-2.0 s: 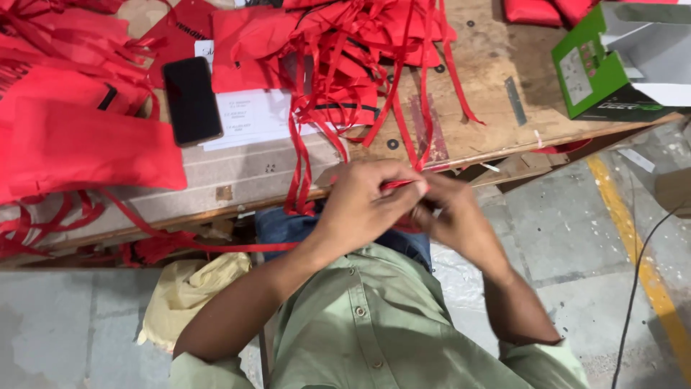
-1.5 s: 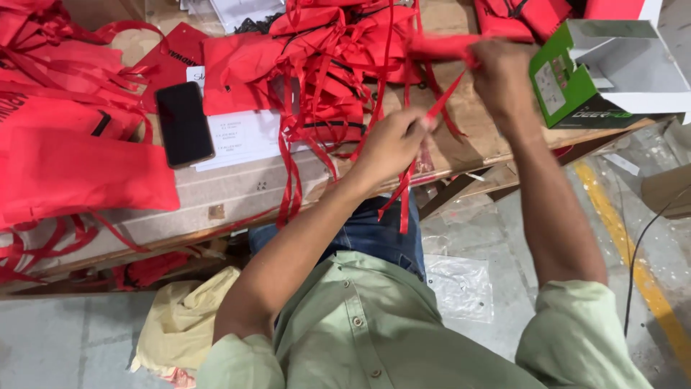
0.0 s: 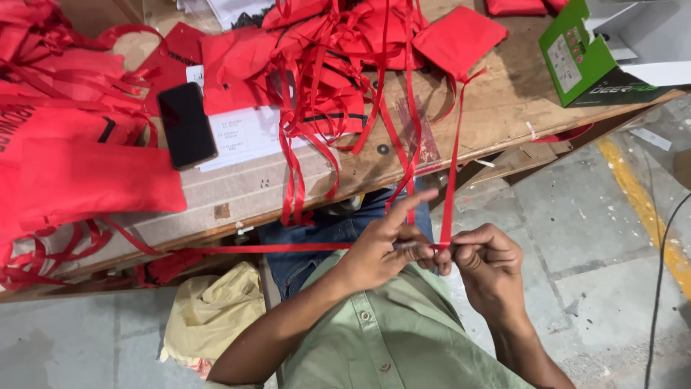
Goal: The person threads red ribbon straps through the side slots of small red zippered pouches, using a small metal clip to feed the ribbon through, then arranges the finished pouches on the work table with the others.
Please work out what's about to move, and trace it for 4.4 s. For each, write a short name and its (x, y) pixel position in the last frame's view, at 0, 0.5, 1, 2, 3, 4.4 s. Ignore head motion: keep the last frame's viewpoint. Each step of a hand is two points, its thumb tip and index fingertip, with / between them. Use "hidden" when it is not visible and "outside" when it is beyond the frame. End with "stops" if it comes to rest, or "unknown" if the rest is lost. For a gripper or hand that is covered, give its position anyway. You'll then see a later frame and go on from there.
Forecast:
red zippered pouch: (460, 41) (460, 41) (460, 41) (460, 41) (460, 41) (478, 22)
long red ribbon: (292, 247) (285, 249) (282, 256) (288, 254) (274, 265) (232, 286)
flat metal blade: hidden (439, 237) (443, 228) (434, 220) (549, 221) (490, 110)
left hand: (429, 254)/(435, 204) (441, 253)/(446, 223) (441, 243)/(441, 224) (446, 240)/(435, 226) (403, 222)/(388, 217) (353, 272)/(352, 262)
right hand: (467, 252)/(460, 241) (462, 256)/(459, 250) (479, 236)/(475, 231) (463, 227)/(465, 226) (575, 232)/(571, 236) (513, 34)/(512, 36)

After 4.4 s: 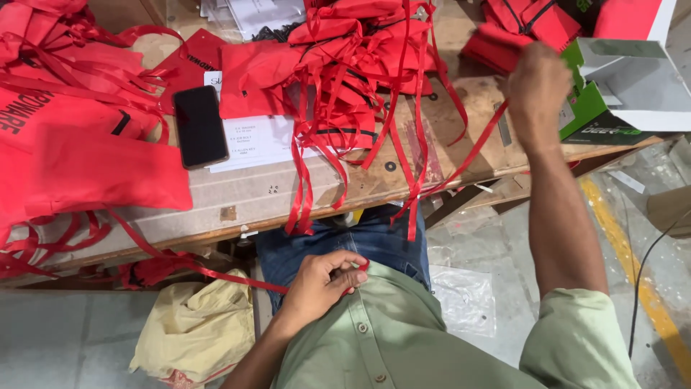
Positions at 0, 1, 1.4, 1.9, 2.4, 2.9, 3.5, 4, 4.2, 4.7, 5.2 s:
red zippered pouch: (499, 49) (473, 40) (422, 27) (361, 12) stops
long red ribbon: (243, 281) (228, 287) (223, 291) (232, 261) (281, 221) (319, 201) (358, 180) (380, 187) (382, 187) (405, 201) (418, 189)
left hand: (365, 275)/(364, 266) (361, 276)/(360, 274) (361, 275)/(361, 271) (362, 246)/(364, 240) (388, 173)/(374, 139) (388, 161)/(376, 136) (368, 141)/(379, 125) (387, 153)/(390, 141) (385, 161)/(385, 157) (415, 174)/(426, 145) (432, 160)/(425, 151)
right hand: (528, 63)/(527, 65) outside unknown

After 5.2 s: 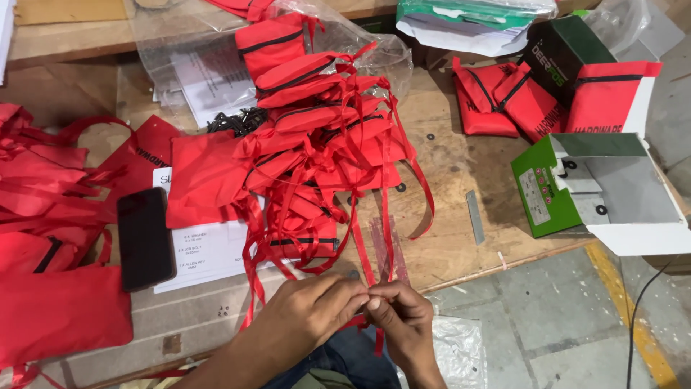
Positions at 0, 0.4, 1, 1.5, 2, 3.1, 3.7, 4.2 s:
red zippered pouch: (489, 85) (489, 85) (489, 85) (457, 100) (453, 101) (423, 221) stops
long red ribbon: (354, 322) (346, 305) (296, 308) (306, 310) (277, 315) (417, 308) (334, 338) (390, 329)
left hand: (363, 306)/(355, 294) (362, 267)/(348, 265) (347, 254)/(354, 244) (330, 266)/(326, 263) (320, 254)/(327, 257) (418, 314)/(423, 294) (390, 293)/(394, 279) (375, 311)/(396, 290)
right hand: (371, 303)/(368, 298) (368, 277)/(365, 274) (366, 265)/(358, 264) (443, 105)/(457, 89) (500, 101)/(497, 97) (433, 315)/(442, 256) (400, 303)/(392, 293) (406, 303)/(399, 304)

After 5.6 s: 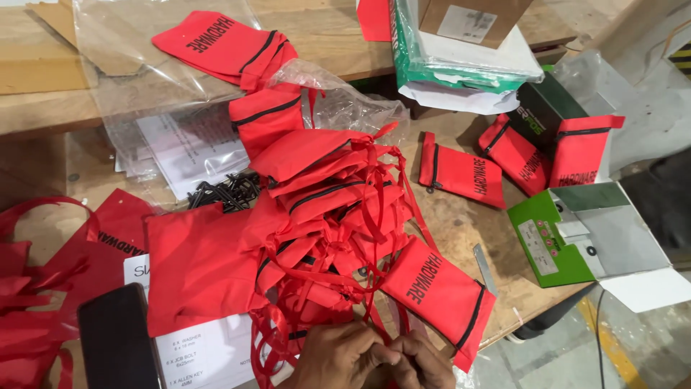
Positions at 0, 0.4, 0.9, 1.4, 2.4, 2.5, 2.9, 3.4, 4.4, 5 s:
red zippered pouch: (441, 297) (441, 297) (441, 297) (441, 297) (432, 289) (430, 287) (420, 289) (414, 288) stops
long red ribbon: hidden outside outside outside outside (438, 379) outside outside (406, 386) (421, 382)
left hand: (388, 353)/(368, 342) (385, 375)/(392, 350) (400, 383)/(378, 382) (417, 379)/(432, 360) (433, 369)/(444, 357) (437, 376)/(442, 356) (433, 374)/(432, 359) (426, 366)/(419, 351) (422, 359)/(419, 343) (425, 360)/(414, 332)
right hand: (400, 354)/(399, 349) (402, 357)/(397, 354) outside/(398, 377) outside/(462, 388) (454, 357)/(450, 349) (454, 357)/(450, 348) (444, 355)/(437, 347) (444, 351)/(442, 341) (442, 341)/(443, 332) (436, 344)/(438, 337)

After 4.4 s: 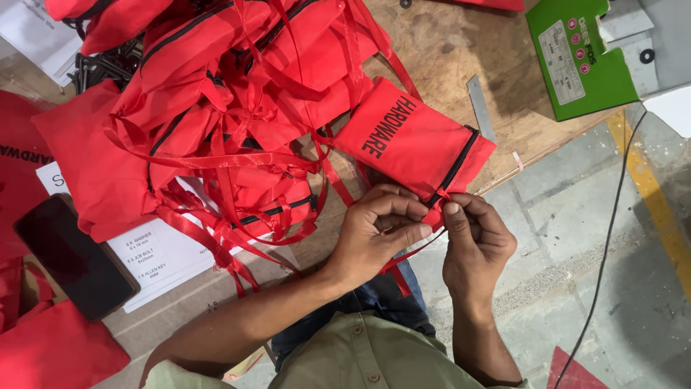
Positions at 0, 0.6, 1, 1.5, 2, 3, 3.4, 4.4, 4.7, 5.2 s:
red zippered pouch: (415, 144) (414, 147) (417, 147) (424, 149) (422, 150) (414, 158) (409, 156) stops
long red ribbon: (405, 256) (422, 251) (400, 267) (398, 263) (364, 299) (356, 305) (353, 300) (360, 312) stops
left hand: (424, 231)/(422, 213) (428, 232)/(419, 200) (426, 226)/(400, 210) (423, 224)/(420, 224) (422, 222)/(418, 221) (425, 229)/(420, 222) (417, 229)/(421, 212) (423, 237)/(429, 214) (426, 235)/(425, 211) (414, 221)/(411, 221)
right hand: (453, 207)/(455, 197) (445, 211)/(449, 203) (448, 215)/(448, 205) (450, 215)/(450, 206) (450, 250)/(453, 244) (433, 244)/(458, 208) (433, 237)/(463, 193) (440, 227)/(466, 183) (437, 223)/(465, 181) (432, 228)/(459, 182)

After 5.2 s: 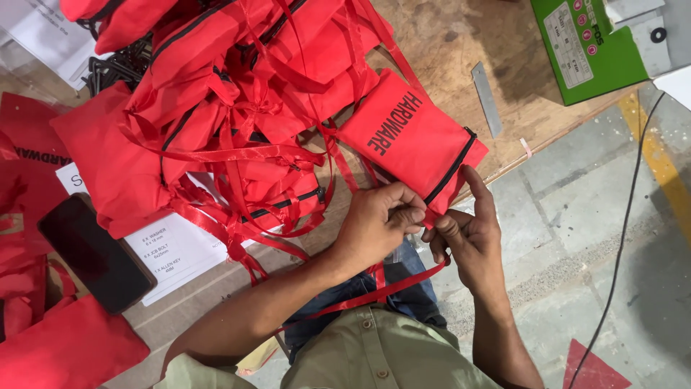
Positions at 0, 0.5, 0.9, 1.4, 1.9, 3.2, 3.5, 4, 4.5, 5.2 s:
red zippered pouch: (412, 139) (423, 136) (431, 151) (480, 139) (512, 138) (558, 131) (545, 171) (545, 176) (532, 162) (568, 193)
long red ribbon: (367, 298) (363, 292) (373, 305) (428, 277) (409, 310) (324, 272) (308, 296) (324, 288) (299, 309) (309, 311)
left hand: (421, 210)/(419, 210) (421, 207)/(419, 208) (420, 214)/(437, 198) (466, 234)/(451, 204) (504, 218)/(486, 218) (533, 139)/(505, 162) (561, 176)/(544, 156) (508, 172)/(550, 144) (543, 123)/(530, 135) (560, 147)/(583, 128)
right hand: (440, 217)/(467, 170) (447, 216)/(442, 207) (439, 234)/(444, 204) (461, 204)/(463, 190) (533, 182)/(540, 157) (595, 142)/(575, 131) (624, 139)/(615, 126) (625, 145)/(619, 112) (597, 153)/(609, 132) (652, 152)/(659, 127)

